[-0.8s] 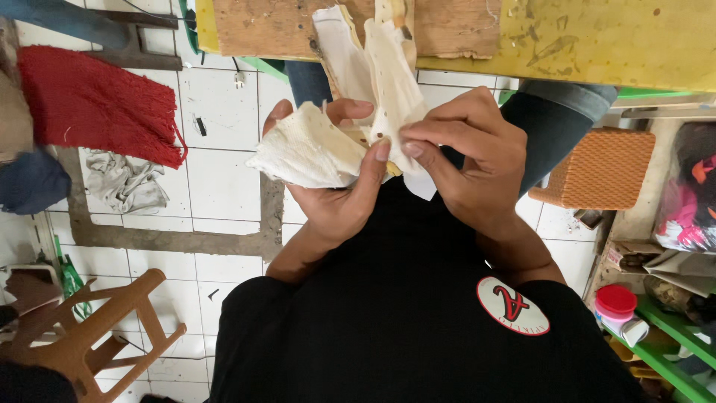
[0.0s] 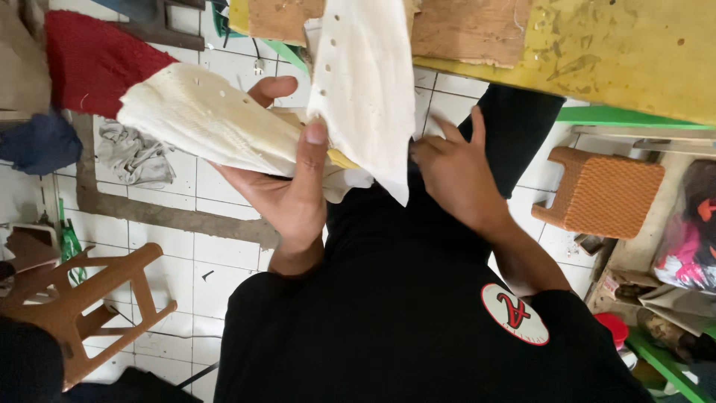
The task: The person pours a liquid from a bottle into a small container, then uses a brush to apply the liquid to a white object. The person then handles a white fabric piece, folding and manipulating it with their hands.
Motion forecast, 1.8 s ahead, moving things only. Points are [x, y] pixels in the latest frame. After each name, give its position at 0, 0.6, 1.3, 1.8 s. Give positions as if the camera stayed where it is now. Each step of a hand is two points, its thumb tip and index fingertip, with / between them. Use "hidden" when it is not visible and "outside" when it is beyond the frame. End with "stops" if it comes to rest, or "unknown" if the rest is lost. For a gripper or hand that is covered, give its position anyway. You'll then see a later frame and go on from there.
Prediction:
white fabric shoe upper with eyelets: [313, 118] [412, 84] [470, 16] [482, 26]
left hand: [311, 127]/[196, 100] [392, 141]/[365, 62] [444, 50]/[443, 22] [426, 69]/[438, 36]
right hand: [432, 175]/[411, 160] [465, 120]/[532, 59] [533, 59]/[586, 6] outside

